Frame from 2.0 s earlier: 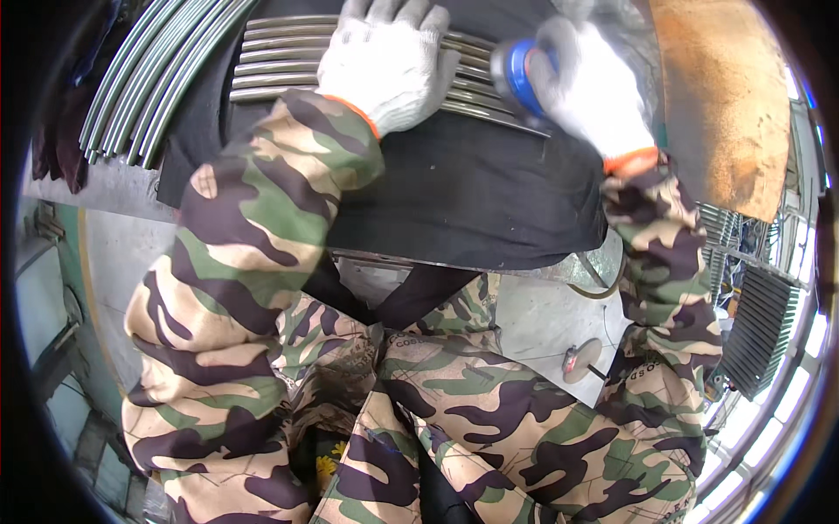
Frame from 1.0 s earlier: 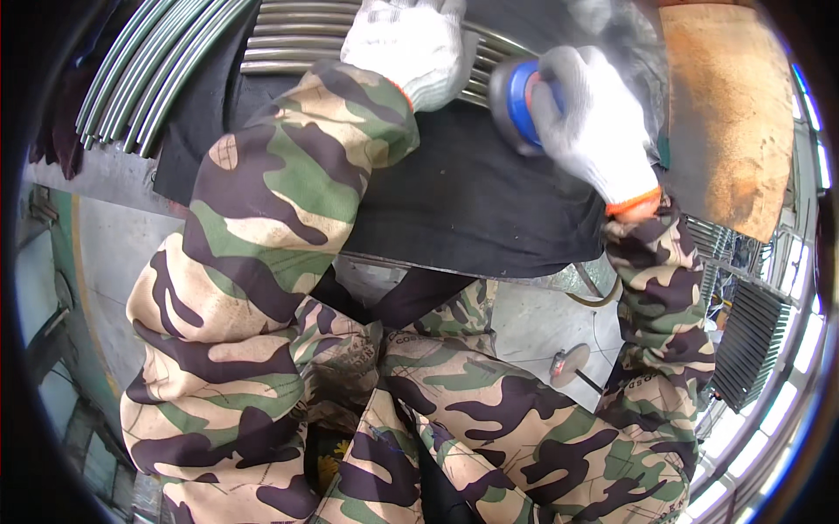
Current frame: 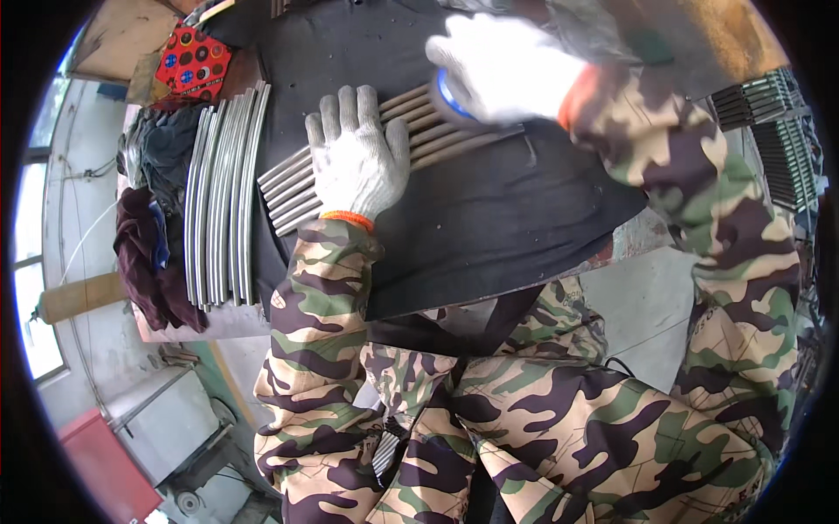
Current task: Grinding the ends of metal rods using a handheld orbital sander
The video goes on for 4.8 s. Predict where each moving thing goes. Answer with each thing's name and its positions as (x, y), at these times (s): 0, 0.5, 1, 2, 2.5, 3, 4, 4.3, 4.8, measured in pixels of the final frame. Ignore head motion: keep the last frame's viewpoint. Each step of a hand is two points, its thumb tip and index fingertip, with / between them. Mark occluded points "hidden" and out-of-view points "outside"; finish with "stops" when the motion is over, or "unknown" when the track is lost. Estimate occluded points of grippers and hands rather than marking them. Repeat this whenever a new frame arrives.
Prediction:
blue orbital sander: (461, 92) (454, 118) (452, 92) (421, 130) (423, 124) (410, 133) (410, 148) (425, 145) (417, 116)
row of metal rods: (387, 145) (385, 159) (388, 156) (383, 158) (386, 156) (379, 158) (377, 163) (382, 155) (384, 153)
left hand: (393, 124)/(366, 90) (400, 147)/(374, 109) (396, 145)/(373, 112) (365, 151)/(338, 125) (373, 142)/(349, 117) (365, 145)/(341, 121) (363, 160)/(333, 137) (366, 142)/(343, 120) (367, 138)/(343, 116)
right hand: (447, 72)/(440, 52) (444, 96)/(430, 79) (442, 91)/(429, 73) (418, 120)/(410, 100) (423, 117)/(414, 97) (410, 114)/(400, 96) (401, 136)/(394, 116) (419, 129)/(409, 108) (410, 109)/(404, 88)

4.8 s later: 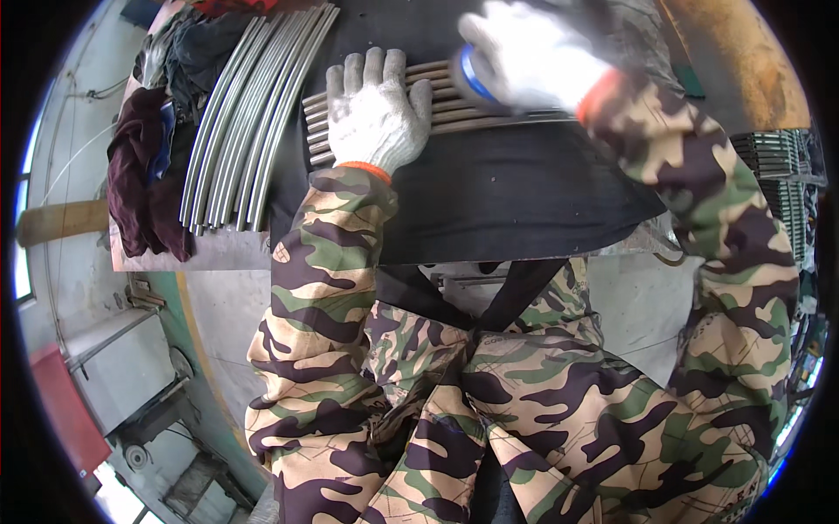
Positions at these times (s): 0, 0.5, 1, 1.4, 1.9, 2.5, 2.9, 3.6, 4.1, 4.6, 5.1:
blue orbital sander: (481, 71) (488, 86) (491, 79) (495, 92) (533, 53) (524, 45) (525, 64) (507, 78) (496, 71) (497, 61) (484, 89)
row of metal rods: (434, 100) (435, 94) (428, 89) (434, 84) (443, 84) (437, 88) (441, 98) (430, 104) (432, 109) stops
left hand: (420, 79)/(400, 51) (423, 74)/(410, 48) (412, 57)/(394, 40) (425, 58)/(410, 37) (419, 58)/(404, 37) (419, 76)/(401, 42) (431, 92)/(415, 58) (426, 89)/(393, 57) (427, 96)/(388, 61) (428, 101)/(389, 63) (421, 105)/(391, 64)
right hand: (479, 61)/(474, 41) (488, 62)/(486, 43) (497, 66)/(506, 50) (498, 65)/(511, 52) (528, 36)/(538, 26) (520, 47)/(526, 31) (518, 56)/(515, 38) (500, 57)/(500, 42) (484, 46)/(487, 31) (485, 40)/(487, 25) (482, 60)/(480, 42)

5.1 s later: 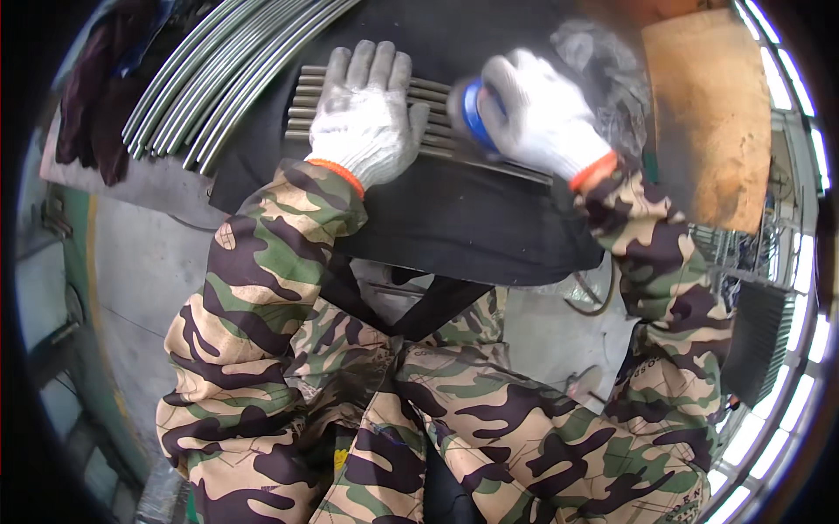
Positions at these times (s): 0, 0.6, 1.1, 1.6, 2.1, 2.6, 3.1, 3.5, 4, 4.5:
blue orbital sander: (481, 113) (497, 89) (482, 121) (518, 92) (507, 131) (526, 106) (511, 126) (480, 125) (478, 77) (487, 108)
row of metal rods: (426, 118) (431, 119) (424, 116) (431, 112) (426, 112) (432, 105) (431, 101) (437, 105) (424, 99) (436, 106)
left hand: (416, 105)/(407, 55) (402, 103)/(397, 55) (397, 96)/(391, 52) (399, 92)/(392, 51) (396, 90)/(389, 50) (405, 79)/(397, 42) (414, 70)/(402, 30) (422, 68)/(410, 32) (423, 68)/(414, 33) (420, 76)/(413, 39)
right hand: (493, 87)/(497, 70) (495, 77)/(497, 60) (495, 100)/(495, 81) (514, 84)/(518, 69) (521, 120)/(519, 98) (534, 106)/(532, 80) (519, 114)/(520, 90) (491, 109)/(490, 85) (500, 67)/(507, 52) (497, 71)/(500, 65)

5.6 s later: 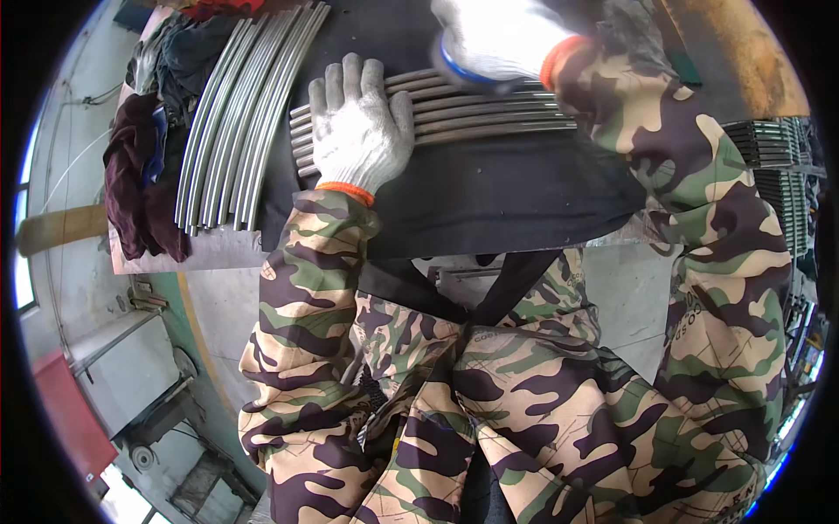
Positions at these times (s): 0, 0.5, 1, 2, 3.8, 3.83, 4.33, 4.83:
blue orbital sander: (467, 55) (480, 83) (518, 49) (476, 94) (580, 99) (578, 100) (579, 102) (578, 113)
row of metal rods: (429, 109) (433, 111) (432, 104) (427, 105) (381, 111) stops
left hand: (399, 94)/(379, 64) (403, 100)/(381, 67) (399, 91)/(376, 60) (406, 88)/(386, 58) (600, 186)/(582, 164) (597, 185)/(581, 165) (592, 186)/(580, 168) (578, 180)/(576, 175)
right hand: (456, 36)/(465, 30) (472, 45)/(482, 40) (510, 27)/(521, 22) (477, 76)/(470, 55) (610, 105)/(603, 54) (607, 106)/(601, 54) (605, 113)/(605, 57) (624, 114)/(604, 60)

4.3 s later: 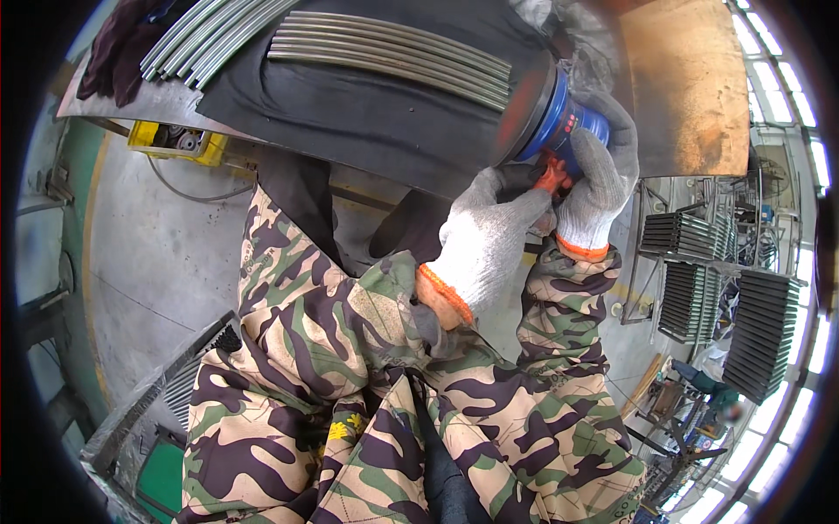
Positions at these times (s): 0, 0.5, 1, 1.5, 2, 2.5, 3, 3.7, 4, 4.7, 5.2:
blue orbital sander: (556, 121) (552, 127) (549, 130) (544, 128) (517, 123) (502, 115) (517, 120) (511, 131) stops
left hand: (539, 193)/(530, 180) (532, 180)/(525, 182) (535, 188)/(527, 177) (539, 197)/(523, 184) (519, 186)/(509, 177) (505, 201)/(500, 193) (505, 205)/(495, 189) (487, 188)/(493, 194) (484, 187)/(493, 199) (498, 208)/(493, 178) (501, 207)/(489, 171)
right hand: (578, 130)/(592, 97) (593, 137)/(589, 99) (589, 138)/(587, 102) (581, 136)/(585, 98) (544, 116)/(547, 87) (532, 106)/(537, 80) (543, 111)/(542, 86) (542, 126)/(535, 94) (537, 128)/(532, 97) (548, 128)/(536, 98) (546, 123)/(537, 96)

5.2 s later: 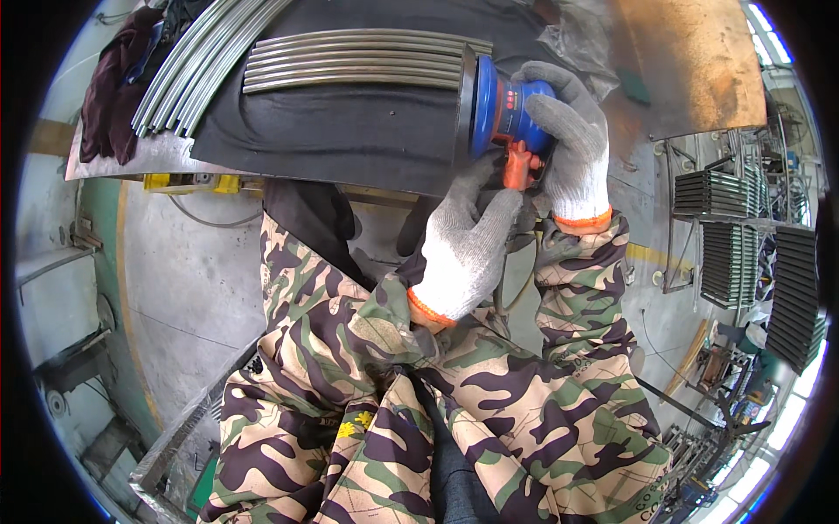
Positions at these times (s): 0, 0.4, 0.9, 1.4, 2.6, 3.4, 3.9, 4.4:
blue orbital sander: (507, 111) (504, 111) (502, 110) (528, 98) (446, 47) (492, 79) (476, 65) (446, 51)
row of metal rods: (367, 56) (367, 56) (367, 56) (367, 56) (372, 67) (385, 61) stops
left hand: (507, 194)/(493, 158) (504, 195)/(495, 162) (505, 195)/(493, 161) (536, 216)/(525, 188) (354, 47)/(339, 17) (356, 35)/(337, 9) (348, 36)/(333, 8) (354, 30)/(338, 5)
right hand: (536, 100)/(525, 72) (529, 100)/(523, 72) (530, 97)/(522, 70) (531, 101)/(540, 65) (442, 26)/(445, 15) (493, 57)/(494, 44) (480, 38)/(493, 34) (449, 25)/(460, 18)

